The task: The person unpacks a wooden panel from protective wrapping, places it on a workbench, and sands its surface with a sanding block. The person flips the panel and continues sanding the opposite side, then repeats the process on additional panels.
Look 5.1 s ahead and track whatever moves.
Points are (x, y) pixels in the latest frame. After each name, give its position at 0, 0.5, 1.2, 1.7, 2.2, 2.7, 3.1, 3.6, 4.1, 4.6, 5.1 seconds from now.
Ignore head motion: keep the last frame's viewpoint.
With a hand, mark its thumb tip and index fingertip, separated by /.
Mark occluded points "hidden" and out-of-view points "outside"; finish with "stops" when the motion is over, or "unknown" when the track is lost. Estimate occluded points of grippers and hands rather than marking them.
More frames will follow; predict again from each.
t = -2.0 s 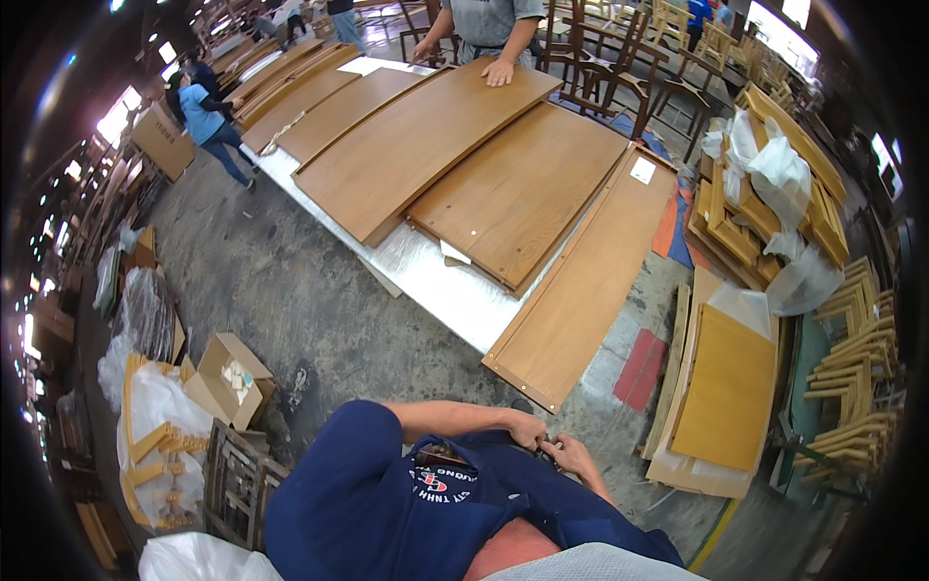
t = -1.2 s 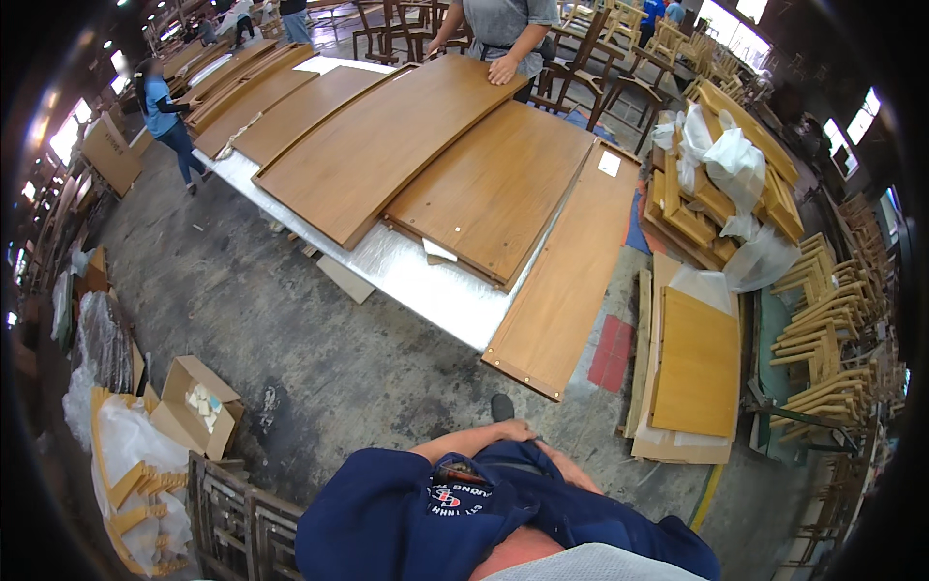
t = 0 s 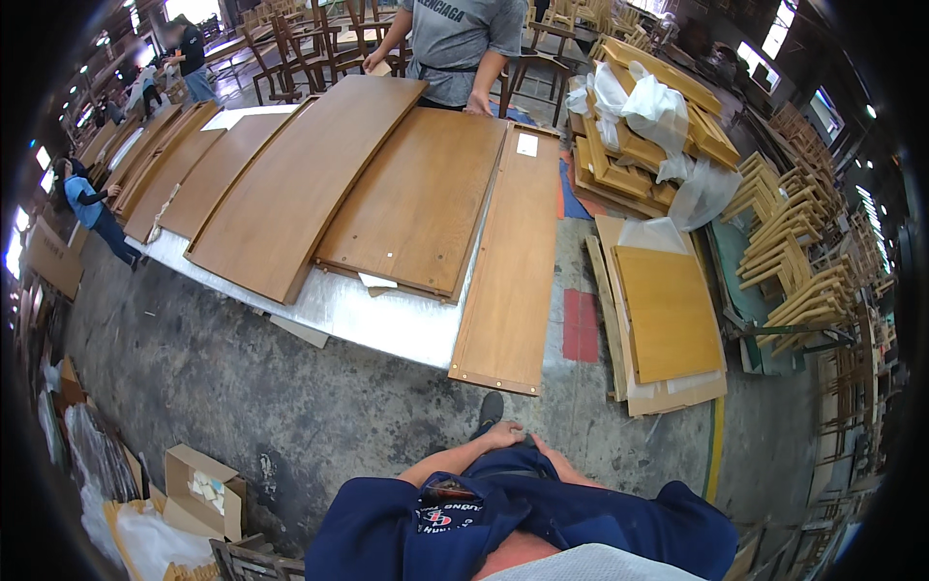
left hand: (523, 439)/(519, 430) (481, 458)/(482, 450) (412, 470)/(414, 472) (343, 400)/(342, 404) (315, 415)/(316, 417) (308, 441)/(308, 445) (303, 407)/(308, 411) (310, 405)/(311, 411) (304, 417)/(307, 418) (305, 424)/(308, 426) (305, 429)/(308, 431)
right hand: (529, 452)/(531, 438) (534, 447)/(533, 435) (528, 419)/(529, 426) (471, 408)/(478, 415) (407, 367)/(412, 371) (386, 313)/(384, 318) (386, 312)/(383, 318) (330, 408)/(339, 412) (319, 402)/(331, 410) (334, 404)/(338, 405) (372, 328)/(379, 322)

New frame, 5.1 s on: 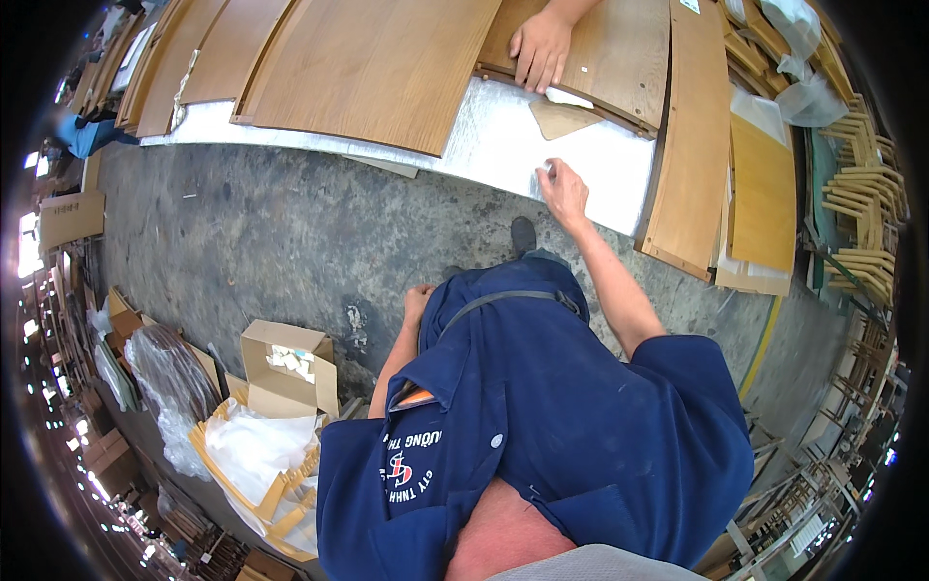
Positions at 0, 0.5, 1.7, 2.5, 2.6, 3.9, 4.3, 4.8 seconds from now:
tan sandpaper sheet: (560, 119) (560, 116) (509, 219) (306, 267) (306, 252) (704, 213) (706, 145) (682, 206)
left hand: (432, 291)/(433, 290) (431, 286)/(431, 286) (491, 214)/(488, 221) (315, 266)/(316, 261) (314, 254)/(316, 249) (677, 209)/(702, 197) (699, 168)/(711, 155) (666, 202)/(646, 195)
right hand: (538, 175)/(544, 167) (546, 138)/(546, 134) (557, 172)/(566, 137) (449, 40)/(458, 17) (448, 68)/(455, 44) (671, 246)/(685, 229) (687, 272)/(696, 261) (668, 275)/(669, 252)

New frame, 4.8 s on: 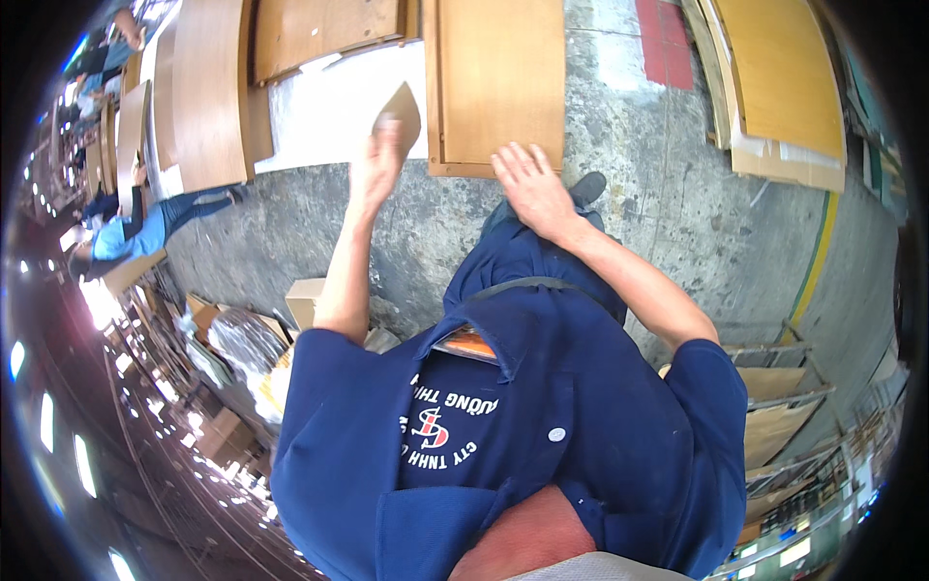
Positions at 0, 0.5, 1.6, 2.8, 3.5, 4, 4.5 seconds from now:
tan sandpaper sheet: (399, 121) (391, 163) (446, 163) (446, 151) outside (442, 94) (437, 107)
left hand: (397, 121)/(401, 115) (386, 166)/(401, 174) (470, 156)/(433, 139) (438, 141)/(453, 147) outside (429, 93)/(431, 98) (417, 111)/(422, 117)
right hand: (509, 185)/(496, 157) (561, 183)/(539, 162) outside outside outside outside outside

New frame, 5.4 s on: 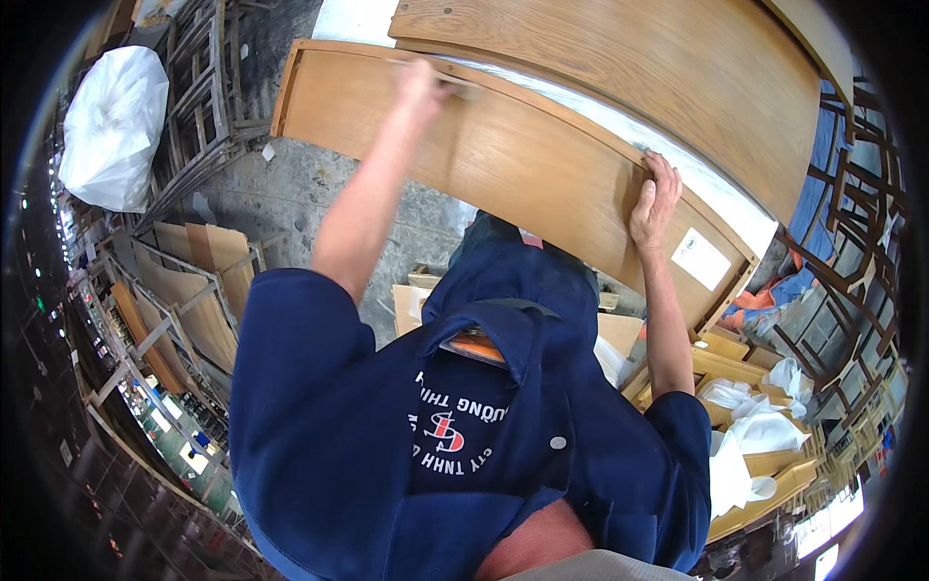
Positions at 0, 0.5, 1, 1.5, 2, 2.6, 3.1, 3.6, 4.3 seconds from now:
tan sandpaper sheet: (436, 77) (461, 86) (629, 159) (392, 84) (664, 215) (697, 243) (663, 265) (678, 278) (661, 289)
left hand: (432, 62)/(434, 58) (464, 65)/(472, 64) (612, 173)/(621, 163) (414, 106)/(413, 75) (649, 235)/(672, 226) (672, 247)/(699, 247) (649, 283)/(676, 288) (657, 306)/(682, 313) (635, 312)/(653, 326)
right hand: (649, 181)/(648, 158) (633, 215)/(652, 191) (627, 221)/(648, 194) (565, 193)/(582, 163) (696, 264)/(722, 262) (679, 277)/(708, 280) (686, 335)/(699, 329) (702, 321)/(701, 305) (708, 301)/(724, 299)

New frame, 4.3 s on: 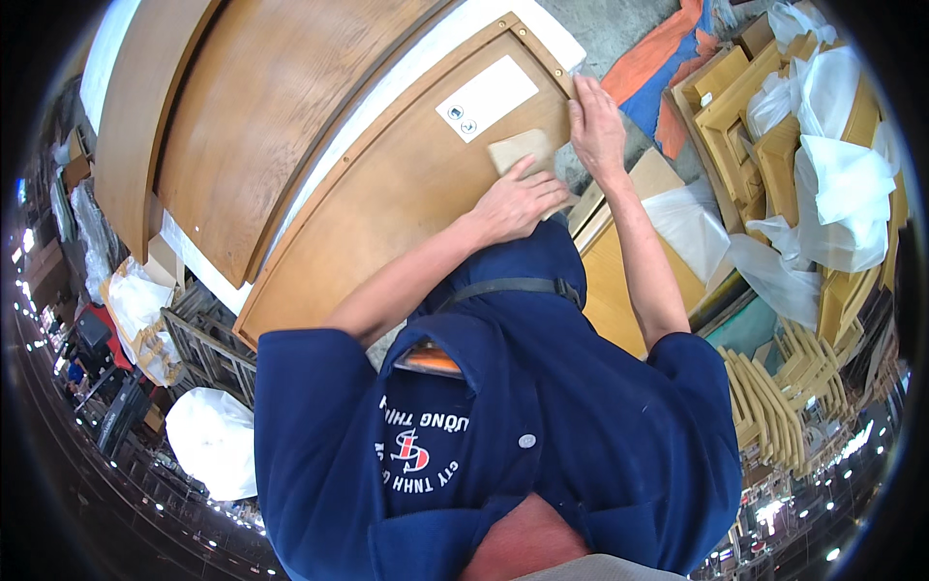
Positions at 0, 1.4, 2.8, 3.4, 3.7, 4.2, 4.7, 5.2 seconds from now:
tan sandpaper sheet: (524, 160) (510, 51) (515, 166) (508, 161) (490, 170) (406, 275) (350, 378) (299, 361)
left hand: (535, 202)/(567, 187) (538, 49)/(534, 62) (522, 178)/(508, 157) (520, 182)/(502, 162) (508, 195)/(485, 174) (417, 286)/(393, 273) (355, 380)/(338, 375) (298, 328)/(283, 327)
right hand: (572, 100)/(582, 76) (562, 65)/(542, 51) (581, 102)/(564, 92) (588, 104)/(553, 79) (494, 114)/(474, 71) (492, 124)/(477, 83) (360, 302)/(331, 296) (508, 181)/(481, 158)

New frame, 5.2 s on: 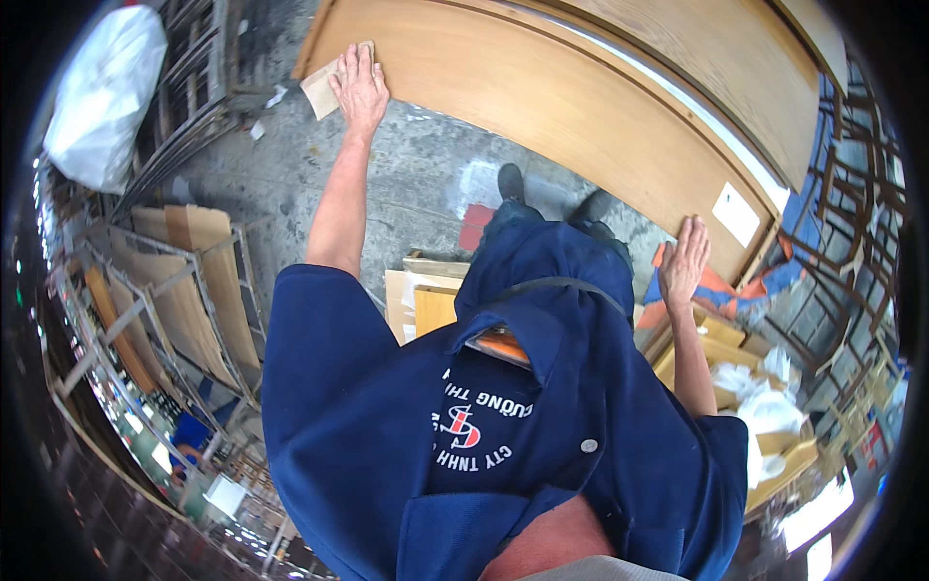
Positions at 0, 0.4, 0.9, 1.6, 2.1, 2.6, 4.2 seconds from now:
tan sandpaper sheet: (330, 87) (651, 182) (725, 255) (640, 184) (591, 192) (383, 215) (612, 121)
left hand: (384, 67)/(374, 47) (656, 232)/(679, 216) (725, 288)/(741, 276) (664, 215)/(679, 194) (624, 206)/(632, 180) (385, 216)/(377, 197) (596, 62)/(603, 68)
right hand: (671, 244)/(687, 219) (695, 247)/(705, 228) (775, 292)/(756, 241) (752, 227)/(764, 221) (735, 184)/(754, 174) (608, 67)/(619, 52) (618, 62)/(598, 56)

